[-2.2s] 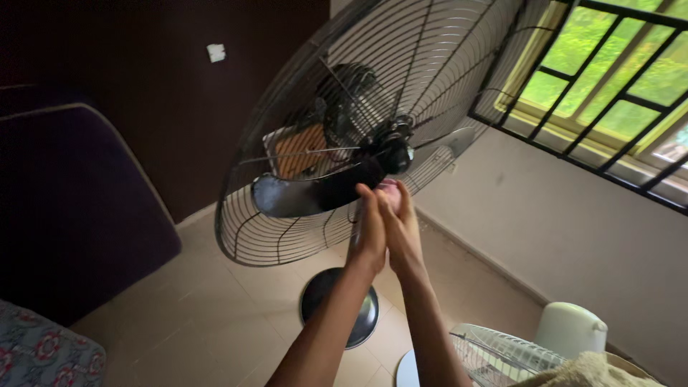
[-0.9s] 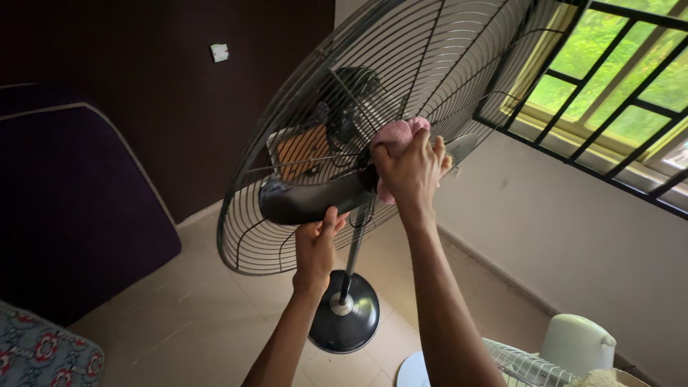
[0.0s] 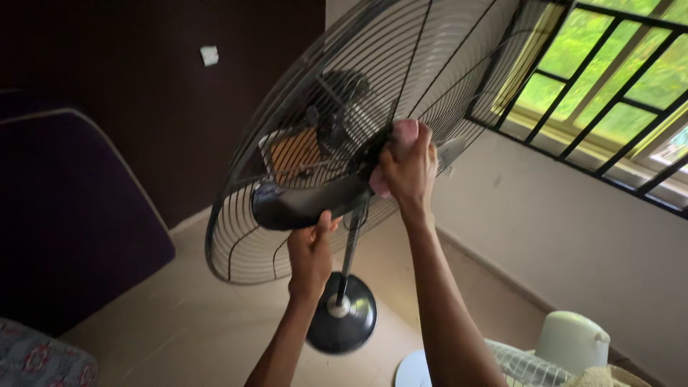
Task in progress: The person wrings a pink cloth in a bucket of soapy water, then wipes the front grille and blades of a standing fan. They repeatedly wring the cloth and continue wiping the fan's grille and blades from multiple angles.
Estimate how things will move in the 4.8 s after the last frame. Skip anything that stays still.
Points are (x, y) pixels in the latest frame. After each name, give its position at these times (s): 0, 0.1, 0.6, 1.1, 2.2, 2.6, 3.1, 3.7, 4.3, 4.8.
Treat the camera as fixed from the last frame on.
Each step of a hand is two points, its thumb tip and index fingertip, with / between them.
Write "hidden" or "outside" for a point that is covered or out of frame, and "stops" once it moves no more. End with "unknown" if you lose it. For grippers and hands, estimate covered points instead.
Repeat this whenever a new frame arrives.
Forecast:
pink cloth: (399, 143) (397, 142) (385, 156) (374, 177) (368, 197) (359, 180) (389, 160) (382, 192) (375, 209) (368, 258)
black standing fan with exposed blades: (378, 167) (376, 163) (379, 159) (386, 160) (389, 162) (383, 158) (387, 155) (389, 157) (387, 162) (329, 271)
left hand: (327, 212)/(336, 214) (327, 211)/(338, 218) (329, 200)/(337, 206) (329, 196)/(334, 208) (330, 190)/(331, 209) (333, 181)/(327, 195) (343, 167)/(334, 197) (348, 164)/(342, 176) (351, 171)/(341, 173) (336, 214)/(345, 215)
right hand: (389, 148)/(420, 124) (388, 145)/(417, 121) (378, 180)/(395, 136) (360, 209)/(380, 168) (386, 178)/(382, 184) (349, 180)/(351, 169) (377, 167)/(395, 147) (408, 186)/(397, 181) (376, 209)/(365, 194) (409, 244)/(376, 234)

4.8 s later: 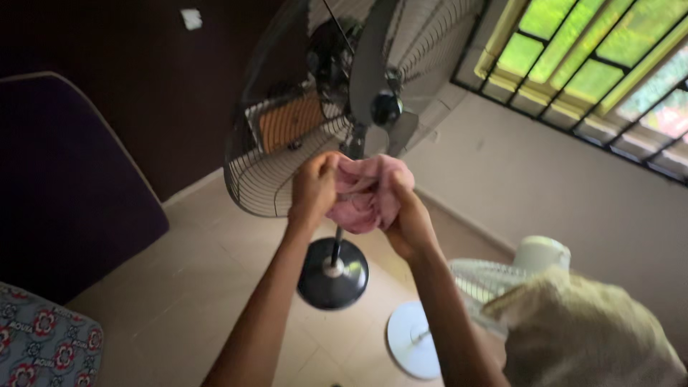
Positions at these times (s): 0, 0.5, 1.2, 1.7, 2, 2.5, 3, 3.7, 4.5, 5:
pink cloth: (365, 192) (398, 254) outside outside outside outside outside outside outside outside
left hand: (336, 155)/(343, 158) (405, 215)/(412, 216) (493, 386)/outside outside outside outside outside outside outside outside
right hand: (401, 175)/(372, 171) (417, 261)/(411, 254) outside outside outside outside outside outside outside outside

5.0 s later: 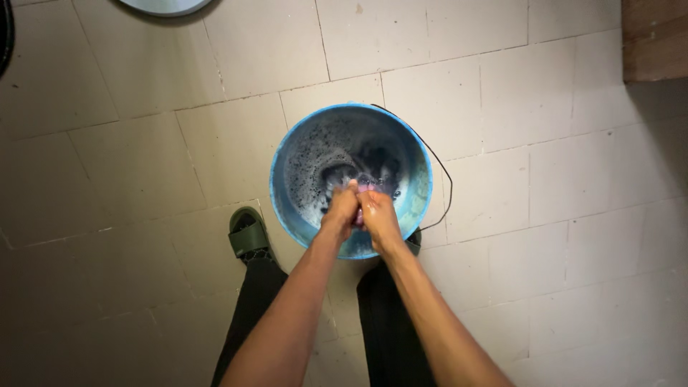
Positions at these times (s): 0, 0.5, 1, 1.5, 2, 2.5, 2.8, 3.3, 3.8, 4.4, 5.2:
pink cloth: (362, 196) (367, 201) (367, 191) (360, 197) (370, 190) (366, 192) (362, 176) (357, 165) (350, 177) (357, 173) (357, 174)
left hand: (353, 179)/(363, 190) (368, 193)/(367, 196) (371, 168)/(376, 170) (357, 171)/(353, 181) (363, 183)/(341, 179) (369, 172)/(376, 178) (359, 167)/(364, 171) (359, 161)/(335, 156) (370, 181)/(341, 177) (360, 166)/(370, 174) (363, 193)/(339, 195)
right hand: (362, 193)/(355, 206) (358, 173)/(356, 178) (353, 212)/(366, 199) (364, 147)/(368, 158) (376, 192)/(395, 179) (351, 211)/(356, 203) (357, 176)/(364, 178) (375, 150)/(389, 141) (372, 190)/(376, 183) (351, 164)/(357, 168) (369, 195)/(377, 195)

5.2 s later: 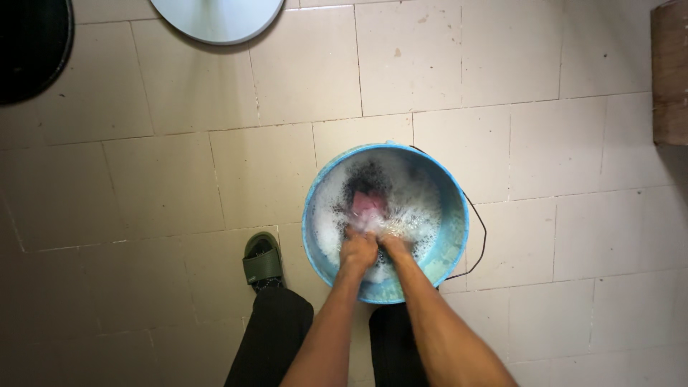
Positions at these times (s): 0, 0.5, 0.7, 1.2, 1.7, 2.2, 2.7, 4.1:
pink cloth: (368, 207) (404, 259) (411, 265) (412, 259) (403, 265) (414, 260) (428, 254) hidden
left hand: (373, 229)/(348, 228) (386, 215)/(399, 222) (397, 227)/(426, 246) (418, 242)/(432, 246) (419, 254)/(417, 260) (399, 246)/(373, 237) (446, 242)/(453, 270) (400, 250)/(374, 239)
right hand: (379, 230)/(386, 230) (417, 270)/(417, 258) (424, 243)/(425, 230) (462, 228)/(414, 205) (379, 234)/(395, 231) (378, 209)/(386, 213) (463, 218)/(433, 212) (375, 202)/(383, 217)

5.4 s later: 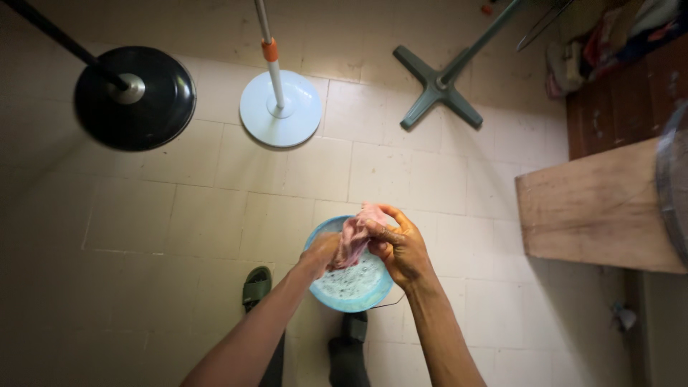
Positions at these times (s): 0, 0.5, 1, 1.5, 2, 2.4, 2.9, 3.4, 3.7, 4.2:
pink cloth: (358, 234) (372, 244) (417, 261) (373, 261) (375, 301) (344, 279) (310, 281) (67, 349) outside outside
left hand: (355, 239)/(356, 250) (403, 282)/(372, 234) (392, 276)/(392, 258) (341, 248)/(370, 229) (290, 253)/(295, 235) (312, 282)/(289, 249) (242, 314)/(233, 282) outside outside outside
right hand: (376, 225)/(374, 209) (395, 260)/(381, 250) (454, 246)/(442, 237) (413, 281)/(433, 192) (410, 296)/(379, 263) (373, 263)/(393, 226) (373, 210)/(349, 206) (183, 321)/(145, 273) outside/(3, 222) (44, 171)/(100, 180)

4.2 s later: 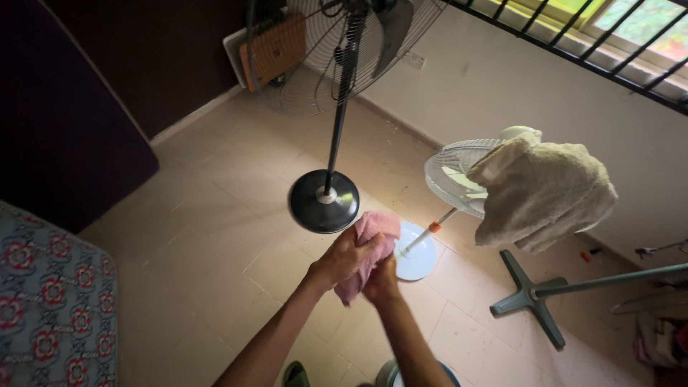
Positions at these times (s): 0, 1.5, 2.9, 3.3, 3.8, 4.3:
pink cloth: (369, 247) (377, 122) outside outside outside outside
black standing fan with exposed blades: (365, 16) (365, 16) (374, 4) (365, 14) (361, 14) (366, 9)
left hand: (381, 239)/(387, 229) (349, 82)/(352, 83) outside outside/(365, 3) outside/(361, 20) (354, 2)/(361, 25)
right hand: (397, 233)/(389, 241) (385, 94)/(379, 103) outside outside outside outside

